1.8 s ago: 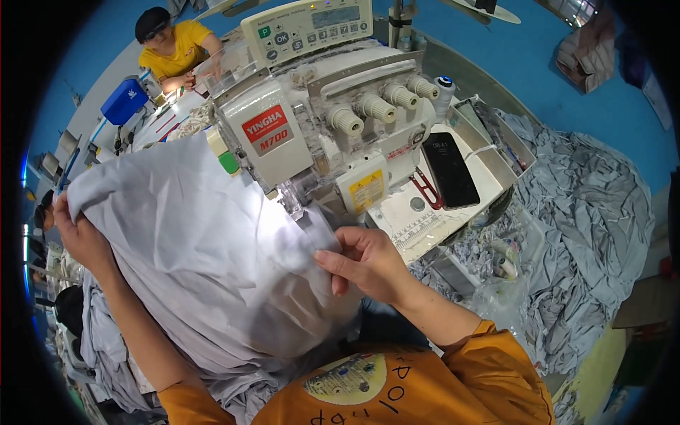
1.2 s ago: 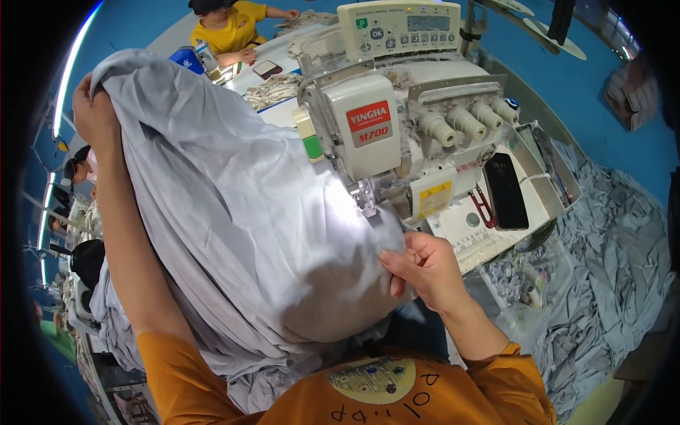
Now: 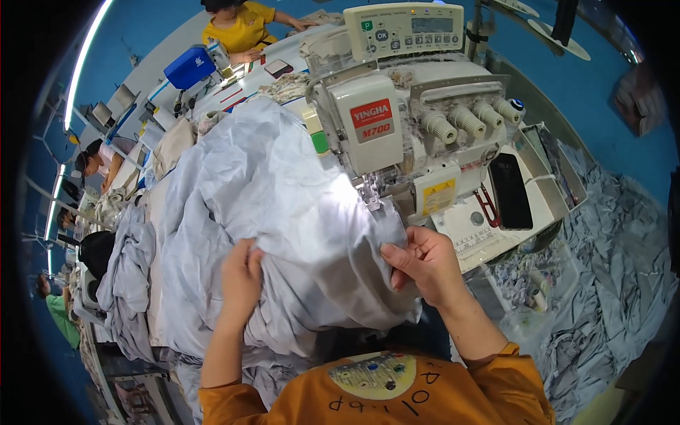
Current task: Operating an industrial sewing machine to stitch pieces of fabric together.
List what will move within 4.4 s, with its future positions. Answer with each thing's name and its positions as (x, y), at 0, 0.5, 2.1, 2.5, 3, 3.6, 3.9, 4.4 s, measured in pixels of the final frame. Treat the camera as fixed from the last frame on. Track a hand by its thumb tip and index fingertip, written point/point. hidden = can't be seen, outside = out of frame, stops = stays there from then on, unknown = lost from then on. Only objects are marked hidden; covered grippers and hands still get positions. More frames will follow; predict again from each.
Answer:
light grey fabric garment: (282, 228) (284, 233) (273, 223) (272, 219) (264, 210) (269, 216) (320, 271) (265, 234)
left hand: (261, 251)/(257, 244) (199, 184)/(202, 183) (175, 95)/(171, 99) (174, 90)/(169, 93) (173, 75)/(168, 78) (352, 252)/(375, 226) (334, 205)/(330, 199) (352, 258)/(376, 239)
right hand: (386, 246)/(399, 259) (387, 249)/(393, 255) (380, 267)/(384, 279) (385, 269)/(386, 272) (387, 255)/(388, 261) (399, 235)/(391, 236) (449, 182)/(435, 182) (395, 255)/(399, 232)

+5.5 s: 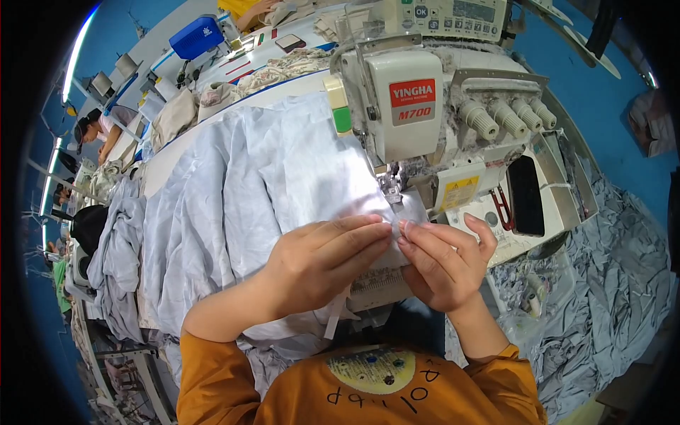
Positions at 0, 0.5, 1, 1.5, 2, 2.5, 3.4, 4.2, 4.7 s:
light grey fabric garment: (260, 202) (261, 193) (218, 221) (231, 226) (276, 258) (252, 268) (246, 238) (252, 236) (253, 235)
left hand: (359, 258)/(383, 240) (349, 238)/(372, 221) (311, 177)/(328, 164) (309, 165)/(318, 149) (298, 197)/(319, 180) (292, 228)/(322, 207) (338, 258)/(372, 237) (347, 247)/(386, 219) (345, 239)/(386, 212)
right hand: (414, 254)/(410, 243) (416, 244)/(413, 230) (402, 329)/(408, 321) (341, 332)/(339, 320) (475, 300)/(482, 289) (368, 330)/(371, 320) (408, 257)/(430, 218) (399, 257)/(393, 258) (406, 251)/(397, 252)

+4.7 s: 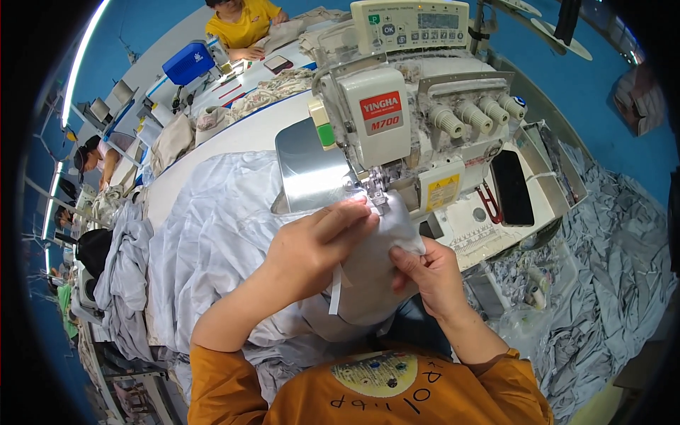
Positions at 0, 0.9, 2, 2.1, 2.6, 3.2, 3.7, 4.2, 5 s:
light grey fabric garment: (255, 244) (286, 257) (297, 267) (297, 262) (286, 238) (298, 245) (276, 255) (289, 258) (242, 323)
left hand: (340, 243)/(373, 214) (289, 337)/(300, 314) (221, 241)/(205, 242) (215, 234)/(200, 233) (170, 127)/(156, 127) (213, 151)/(207, 150) (236, 166)/(232, 167) (237, 229)/(228, 213) (259, 366)/(266, 360)
right hand: (397, 250)/(390, 252) (392, 245)/(387, 244) (393, 242)/(405, 257) (393, 246)/(392, 249) (396, 244)/(397, 251) (378, 266)/(375, 270) (326, 360)/(336, 351) (317, 341)/(318, 332) (271, 89)/(251, 122)

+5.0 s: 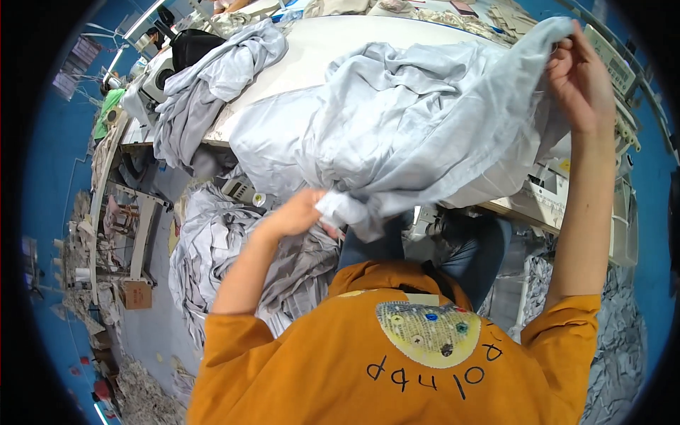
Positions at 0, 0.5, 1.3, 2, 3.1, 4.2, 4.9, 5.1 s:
light grey fabric garment: (409, 127) (482, 212) (435, 147) (470, 122) (477, 133) (492, 110) (461, 105) (464, 90)
right hand: (579, 30)/(567, 29) (623, 234)/(614, 223) (452, 250)/(454, 243) (535, 184)/(529, 178) (549, 159)/(539, 168) (542, 164)/(539, 173) (550, 167)/(546, 172) (549, 167)/(545, 172)

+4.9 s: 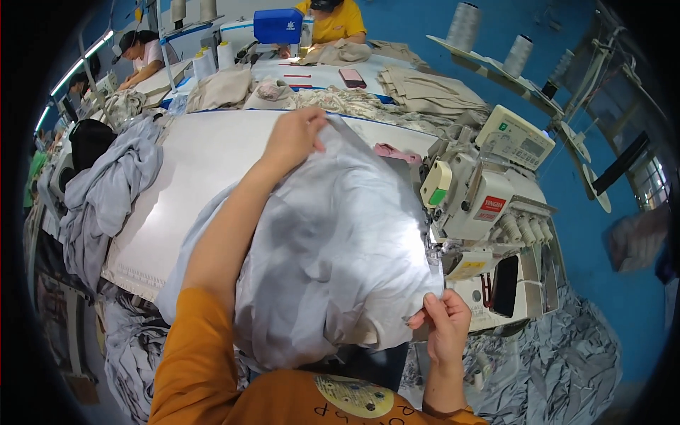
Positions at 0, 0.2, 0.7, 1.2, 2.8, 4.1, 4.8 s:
light grey fabric garment: (324, 244) (317, 248) (302, 285) (293, 283) (299, 287) (349, 295) (351, 257)
left hand: (325, 133)/(325, 132) (285, 131)/(292, 125) (265, 222)/(266, 224) (259, 215)/(264, 215) (256, 213)/(259, 217) (231, 280)/(221, 271) (253, 82)/(245, 73)
right hand: (431, 295)/(427, 300) (430, 295)/(425, 301) (430, 292)/(424, 296) (432, 294)/(433, 295) (484, 392)/(484, 390) (425, 293)/(420, 304) (425, 293)/(420, 300)

